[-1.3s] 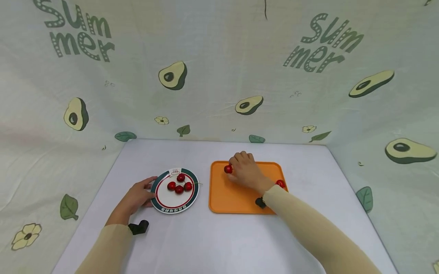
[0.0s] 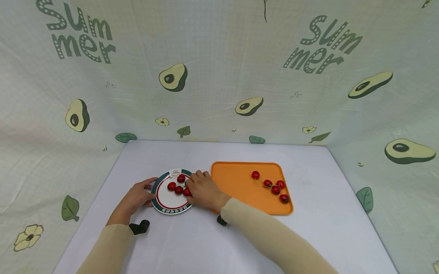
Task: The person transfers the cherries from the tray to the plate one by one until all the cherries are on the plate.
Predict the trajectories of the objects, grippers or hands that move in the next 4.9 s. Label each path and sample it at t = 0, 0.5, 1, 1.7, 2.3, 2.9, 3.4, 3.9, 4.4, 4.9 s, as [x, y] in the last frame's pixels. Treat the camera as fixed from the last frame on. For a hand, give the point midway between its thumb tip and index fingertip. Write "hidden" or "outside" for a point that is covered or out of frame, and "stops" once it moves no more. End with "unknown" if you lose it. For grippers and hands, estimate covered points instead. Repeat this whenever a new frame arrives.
red cherry: [187, 192] [180, 196] stops
red cherry: [281, 184] [281, 184] [281, 184] [281, 184] [281, 184] [281, 184] [282, 183] [281, 179] [267, 176] [235, 175]
right hand: [188, 194] [180, 198] [185, 194] [246, 180] [286, 182] [285, 187] [285, 187] [284, 181] [269, 178] [237, 178]

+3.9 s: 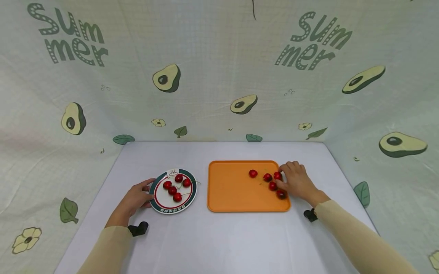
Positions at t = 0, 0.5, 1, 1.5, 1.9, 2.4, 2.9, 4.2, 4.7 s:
red cherry: [278, 176] [263, 173] [231, 174] [200, 182] [191, 184] [189, 185] stops
right hand: [281, 178] [266, 175] [233, 176] [200, 185] [193, 187] [189, 187] [188, 189] [218, 179] [251, 171]

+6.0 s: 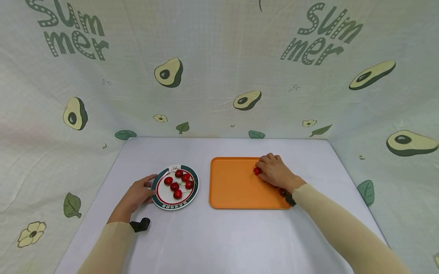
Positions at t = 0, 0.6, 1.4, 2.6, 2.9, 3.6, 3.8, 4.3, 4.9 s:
red cherry: [257, 170] [256, 169] [233, 168] [190, 189] stops
right hand: [260, 172] [258, 171] [235, 169] [191, 192] [189, 191] [188, 192] [188, 192] [204, 187] [250, 174]

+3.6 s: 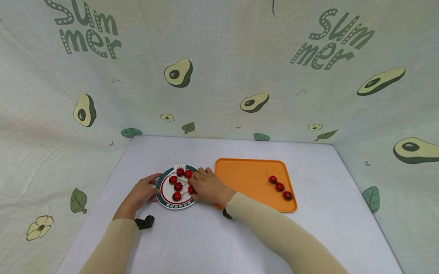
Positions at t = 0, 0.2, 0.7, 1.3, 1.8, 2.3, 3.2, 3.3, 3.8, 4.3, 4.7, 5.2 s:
red cherry: [273, 180] [273, 180] [273, 180] [273, 180] [273, 180] [274, 179] [274, 177] [270, 176] [248, 172] [213, 178] [195, 191] [186, 195]
right hand: [192, 192] [193, 192] [209, 187] [255, 176] [277, 178] [279, 181] [278, 181] [275, 179] [251, 175] [216, 180] [195, 193] [188, 196]

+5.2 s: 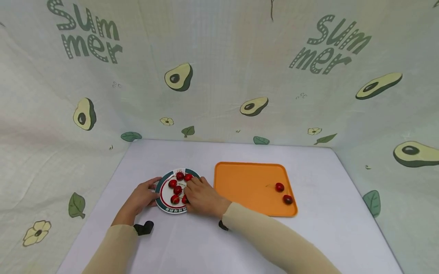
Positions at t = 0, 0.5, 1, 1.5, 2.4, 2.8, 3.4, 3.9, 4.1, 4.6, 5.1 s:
red cherry: [280, 187] [280, 187] [280, 187] [280, 187] [280, 187] [280, 187] [278, 185] [267, 179] [261, 177] [239, 181] [217, 185]
right hand: [187, 200] [181, 202] [181, 199] [208, 186] [277, 185] [284, 189] [281, 189] [270, 182] [264, 180] [241, 183] [219, 187]

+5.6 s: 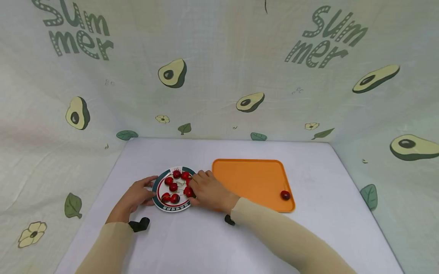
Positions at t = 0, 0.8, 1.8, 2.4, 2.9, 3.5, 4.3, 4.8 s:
right hand: [192, 195] [187, 196] [200, 187] [244, 177] [287, 192] [290, 200] [289, 197] [289, 196]

